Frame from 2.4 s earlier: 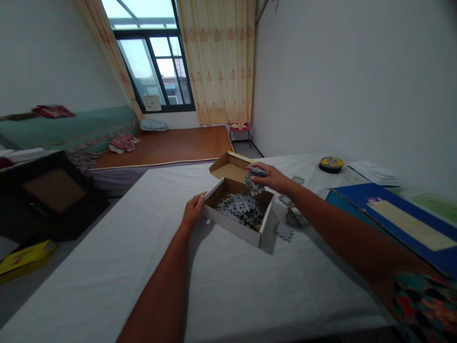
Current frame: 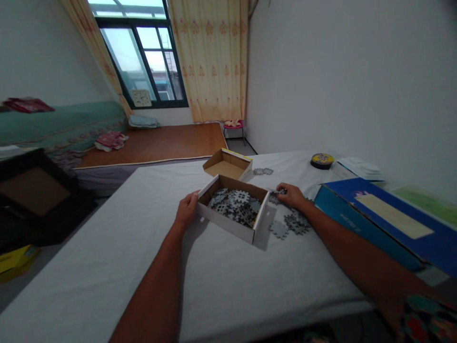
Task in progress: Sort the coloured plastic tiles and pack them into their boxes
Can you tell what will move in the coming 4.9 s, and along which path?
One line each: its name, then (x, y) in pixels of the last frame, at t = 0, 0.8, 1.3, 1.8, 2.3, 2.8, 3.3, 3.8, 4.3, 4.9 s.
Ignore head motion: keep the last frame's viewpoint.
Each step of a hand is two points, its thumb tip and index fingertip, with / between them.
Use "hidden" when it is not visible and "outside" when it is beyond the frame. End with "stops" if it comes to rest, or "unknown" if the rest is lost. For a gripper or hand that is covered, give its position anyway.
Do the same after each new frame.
few grey plastic tiles: (278, 229) (279, 229) (274, 204) (274, 197) (273, 198) (276, 199) (277, 193) hidden hidden hidden
pile of grey plastic tiles: (297, 223) (297, 223) (297, 223) (297, 223) (297, 223) (297, 223) (297, 223) (297, 223) (292, 209) (282, 209)
right hand: (280, 195)/(278, 192) (280, 227)/(274, 196) (268, 209)/(268, 190) (269, 209)/(270, 187) (270, 208)/(264, 195) (277, 205)/(272, 195) (282, 191)/(276, 192) (273, 186)/(269, 171) (289, 223)/(281, 202) (290, 216)/(272, 199)

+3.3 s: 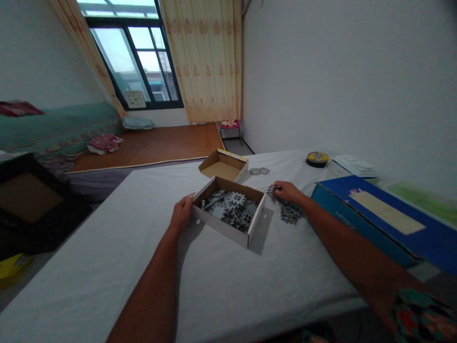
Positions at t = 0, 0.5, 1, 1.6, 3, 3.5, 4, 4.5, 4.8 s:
pile of grey plastic tiles: (290, 213) (290, 213) (286, 209) (277, 209) (273, 205) (268, 171) hidden hidden hidden
right hand: (278, 191)/(273, 191) (268, 187)/(264, 171) (286, 223)/(277, 201) (287, 215)/(269, 199) (275, 215)/(264, 201) (267, 181)/(263, 171) (252, 168)/(258, 163) (255, 175)/(258, 171) (237, 169)/(234, 164)

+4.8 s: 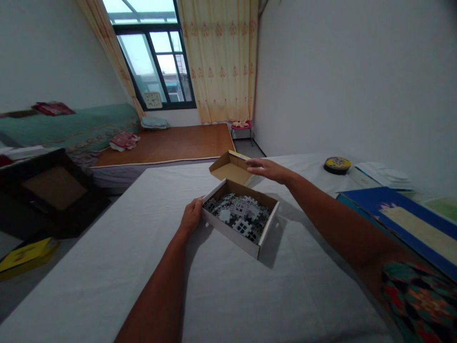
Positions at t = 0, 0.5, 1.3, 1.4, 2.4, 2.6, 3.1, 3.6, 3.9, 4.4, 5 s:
yellow and white cardboard box with lid: (240, 212) (242, 213) (240, 212) (238, 213) (297, 180) (307, 173) (328, 168) (326, 172) stops
large blue cardboard box: (411, 229) (411, 229) (411, 229) (411, 229) (411, 229) (411, 229) (411, 229) (398, 227) (389, 225) stops
left hand: (202, 198)/(208, 197) (202, 198)/(209, 198) (193, 190)/(201, 193) (193, 192)/(196, 191) (298, 200)/(282, 180) (305, 196)/(295, 175) (320, 193)/(316, 171) (345, 211)/(339, 185) (335, 224)/(334, 211) (269, 231)/(277, 226) (273, 234)/(279, 231)

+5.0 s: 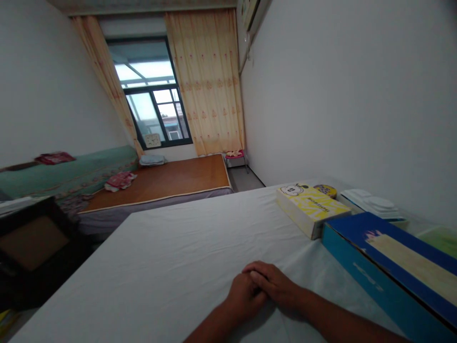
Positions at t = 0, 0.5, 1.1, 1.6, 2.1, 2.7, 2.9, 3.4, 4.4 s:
clear plastic tub of green tiles: (441, 238) (441, 238) (441, 238) (441, 238) (441, 238) (441, 238) (441, 238) (441, 238) outside
left hand: (265, 294)/(272, 289) (266, 296)/(271, 290) (266, 297)/(269, 294) (267, 296)/(270, 293) (266, 297)/(269, 292) (266, 297)/(270, 293) (266, 296)/(269, 292) (267, 296)/(272, 291) (357, 293)/(345, 274)
right hand: (252, 275)/(243, 276) (253, 277)/(243, 276) (252, 278)/(243, 277) (253, 278)/(243, 278) (253, 278)/(244, 277) (253, 278)/(243, 277) (253, 278)/(243, 277) (253, 278)/(243, 276) outside

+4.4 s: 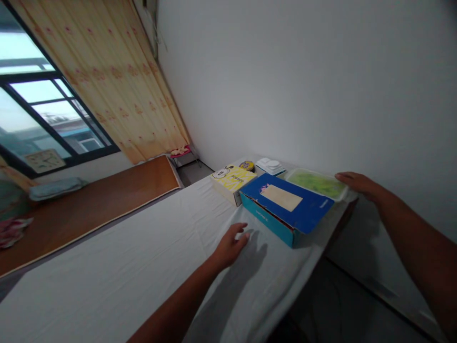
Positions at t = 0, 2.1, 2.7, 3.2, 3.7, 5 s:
yellow and white cardboard box with lid: (233, 182) (233, 182) (233, 182) (233, 182) (236, 185) (148, 237)
large blue cardboard box: (282, 205) outside outside outside stops
clear plastic tub of green tiles: (316, 184) (118, 330) outside outside stops
left hand: (249, 235)/(248, 226) outside unknown
right hand: (336, 176)/(335, 177) (140, 304)/(154, 276) outside (201, 226)/(199, 214) (248, 177)/(248, 179) (160, 232)/(164, 235)

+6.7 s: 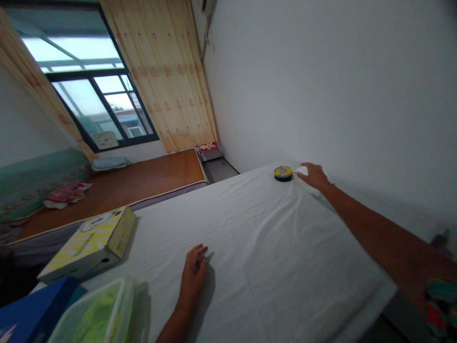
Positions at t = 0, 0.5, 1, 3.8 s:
small white and teal box: (308, 178) (291, 192) (272, 208) (137, 231)
left hand: (206, 258)/(206, 250) (209, 258)/(209, 252) (212, 272)/(220, 261) (219, 272)/(229, 267)

